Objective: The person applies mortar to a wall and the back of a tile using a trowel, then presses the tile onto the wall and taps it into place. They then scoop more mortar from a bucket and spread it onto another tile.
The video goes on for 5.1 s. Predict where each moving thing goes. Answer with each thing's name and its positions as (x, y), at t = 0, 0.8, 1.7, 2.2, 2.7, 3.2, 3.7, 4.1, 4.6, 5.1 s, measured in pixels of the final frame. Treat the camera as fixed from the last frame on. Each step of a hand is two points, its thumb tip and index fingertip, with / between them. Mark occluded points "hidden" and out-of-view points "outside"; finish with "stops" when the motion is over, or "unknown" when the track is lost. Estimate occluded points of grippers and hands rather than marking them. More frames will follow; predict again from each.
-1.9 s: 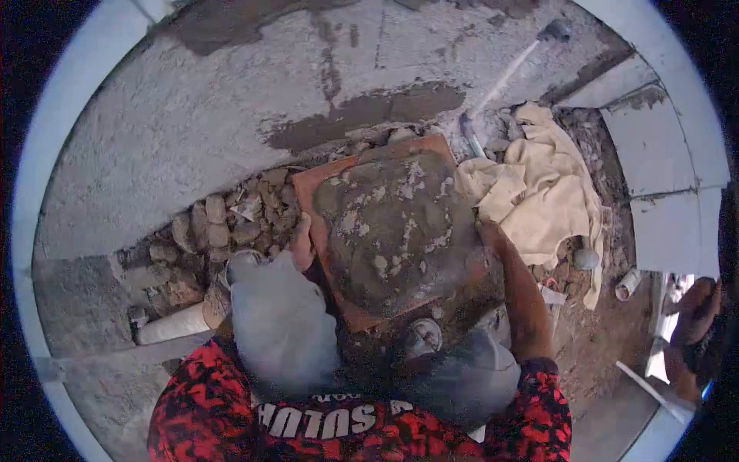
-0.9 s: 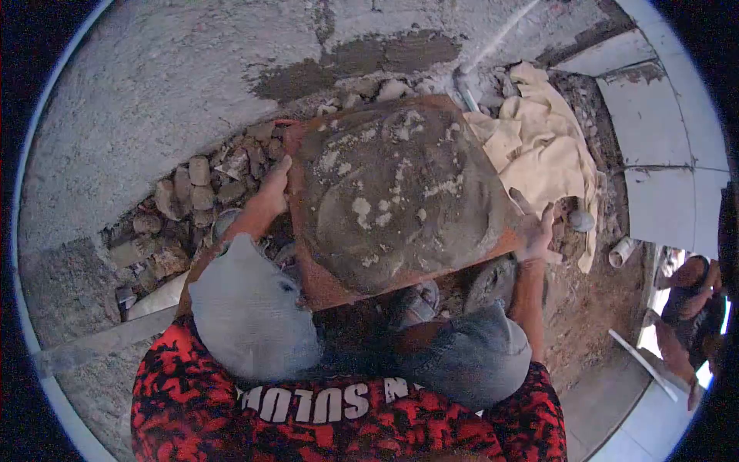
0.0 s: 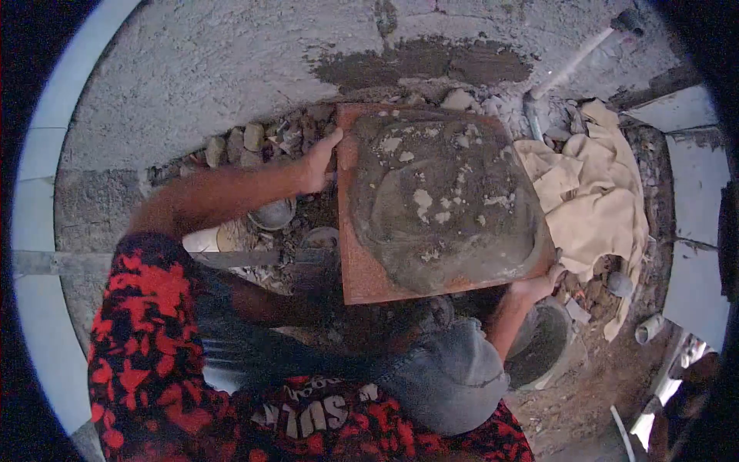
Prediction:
large white tile with mortared terracotta back: (439, 199) (447, 194) (492, 224) (484, 160) (480, 29) outside outside outside outside outside
left hand: (341, 131)/(350, 148) (355, 93)/(392, 99) (381, 95)/(410, 95) (382, 72)/(407, 67) (381, 70)/(398, 65) (369, 74)/(388, 69) (349, 74)/(387, 71) (344, 71)/(381, 72) (347, 80)/(378, 81) (349, 75)/(377, 74)
right hand: (567, 263)/(557, 236) (576, 268)/(566, 239) (693, 347)/(687, 286) (699, 207)/(676, 164) unknown

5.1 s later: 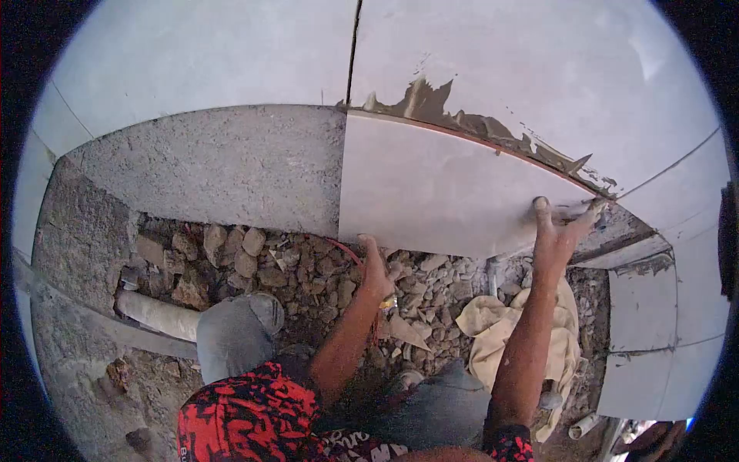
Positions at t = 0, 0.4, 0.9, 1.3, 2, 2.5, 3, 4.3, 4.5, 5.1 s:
large white tile with mortared terracotta back: (445, 193) (445, 198) (448, 205) (449, 204) (451, 207) (464, 210) (418, 189) (447, 198) (450, 195) (432, 198)
wooden-handled hammer: hidden hidden hidden hidden hidden (565, 446) (506, 444) hidden hidden hidden
left hand: (367, 236)/(386, 237) (365, 237)/(382, 239) (358, 233)/(383, 224) (388, 214)/(406, 204) (392, 228)/(411, 220) (402, 222)/(421, 228) (389, 220)/(409, 219) (381, 238)/(404, 231) (380, 238)/(406, 232) (384, 231)/(409, 234)
right hand: (540, 201)/(593, 205) (534, 202)/(595, 206) (531, 202)/(597, 203) (531, 203)/(590, 202) (536, 197)/(602, 200) (546, 215)/(599, 206) (505, 440)/(522, 434) (447, 328)/(453, 317) (443, 262)/(444, 251) (460, 286)/(463, 272)

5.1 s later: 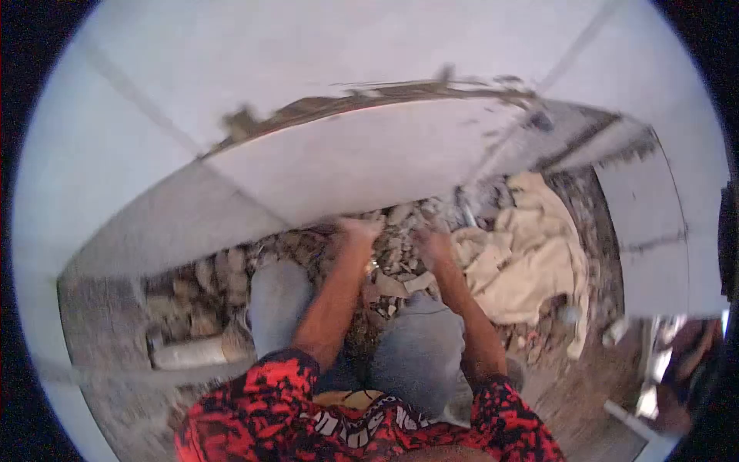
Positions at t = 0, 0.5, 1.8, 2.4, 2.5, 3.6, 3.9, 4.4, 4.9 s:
large white tile with mortared terracotta back: (364, 159) (359, 154) (341, 156) (349, 165) (350, 164) (365, 157) stops
wooden-handled hammer: hidden (446, 298) (446, 298) (446, 298) (449, 278) (416, 259) (415, 263) (415, 230) (419, 256)
right hand: (422, 231)/(422, 216) (401, 247)/(400, 239) (375, 229)/(379, 225) (448, 303)/(455, 289) (453, 287)/(454, 271) (417, 256)/(421, 253) (415, 259)/(417, 254) (418, 242)/(418, 239) (417, 249)/(416, 245)

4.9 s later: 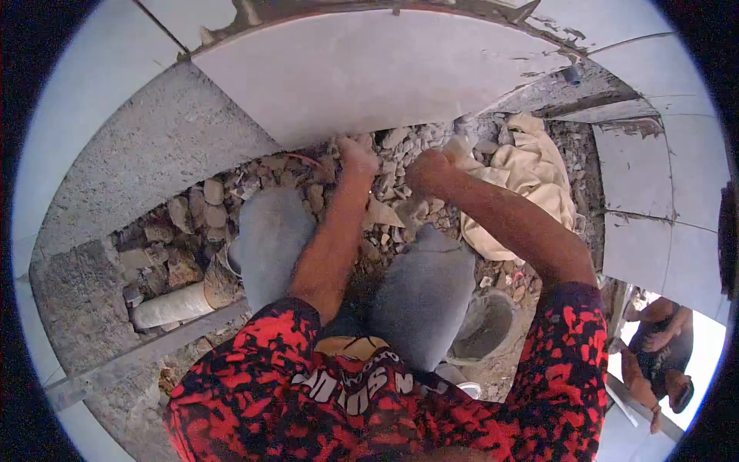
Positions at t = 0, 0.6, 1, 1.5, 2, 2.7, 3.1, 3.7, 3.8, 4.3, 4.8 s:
large white tile with mortared terracotta back: (372, 75) (376, 75) (377, 76) (381, 75) (381, 75) (386, 72) (389, 71) (389, 72) (389, 73) (385, 74) (341, 62)
wooden-handled hammer: (427, 185) (426, 178) (426, 179) (419, 157) (423, 178) (416, 147) (415, 152) (413, 149) (419, 169) (420, 159) (461, 223)
right hand: (424, 177)/(423, 172) (426, 172)/(427, 171) (424, 173)/(425, 173) (422, 164)/(421, 161) (425, 177)/(427, 174) (424, 161)/(415, 156) (420, 164)/(424, 163) (422, 157)/(420, 154) (424, 170)/(424, 166) (437, 171)/(431, 160) (462, 238)/(464, 229)

